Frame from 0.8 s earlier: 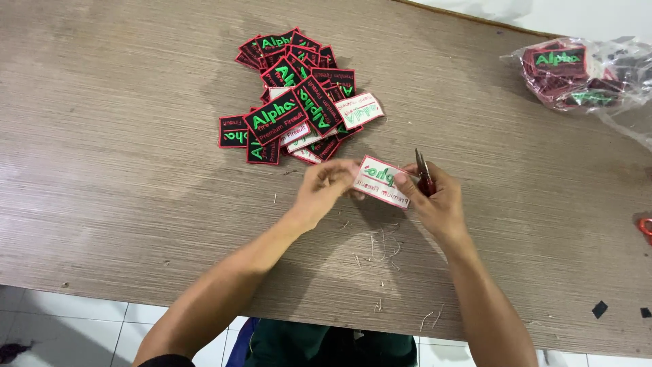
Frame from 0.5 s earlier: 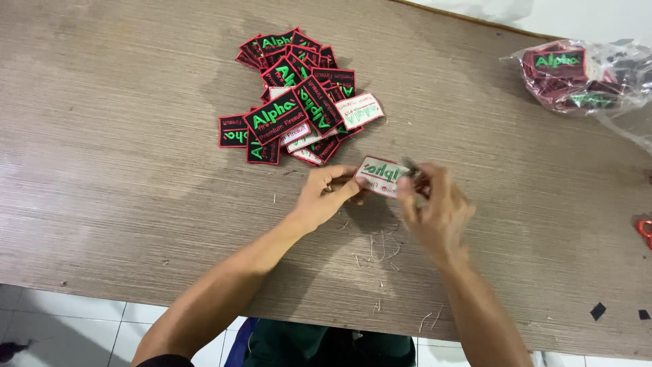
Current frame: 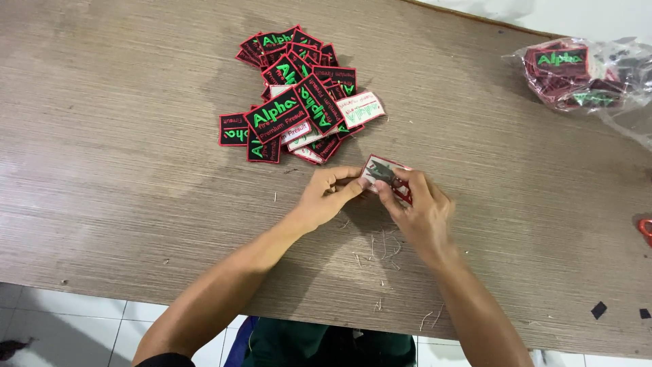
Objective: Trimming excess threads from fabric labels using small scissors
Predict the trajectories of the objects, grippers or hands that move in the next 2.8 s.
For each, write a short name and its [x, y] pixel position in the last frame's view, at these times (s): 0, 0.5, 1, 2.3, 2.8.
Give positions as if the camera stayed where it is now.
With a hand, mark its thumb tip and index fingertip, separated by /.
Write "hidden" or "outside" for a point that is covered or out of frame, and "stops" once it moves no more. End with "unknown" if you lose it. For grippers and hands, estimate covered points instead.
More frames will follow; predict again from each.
red-edged fabric label with white backing: [387, 177] [386, 181] [386, 178] [363, 195] [362, 203]
small red-handled thread snips: [395, 182] [419, 181] [398, 182] [396, 186] [396, 190]
left hand: [370, 179]/[375, 170] [367, 185]/[371, 176] [372, 183]/[376, 172] [360, 174]/[361, 168] [365, 183]/[371, 188]
right hand: [381, 184]/[397, 177] [396, 179]/[413, 167] [384, 184]/[399, 176] [389, 186]/[404, 184] [384, 188]/[400, 185]

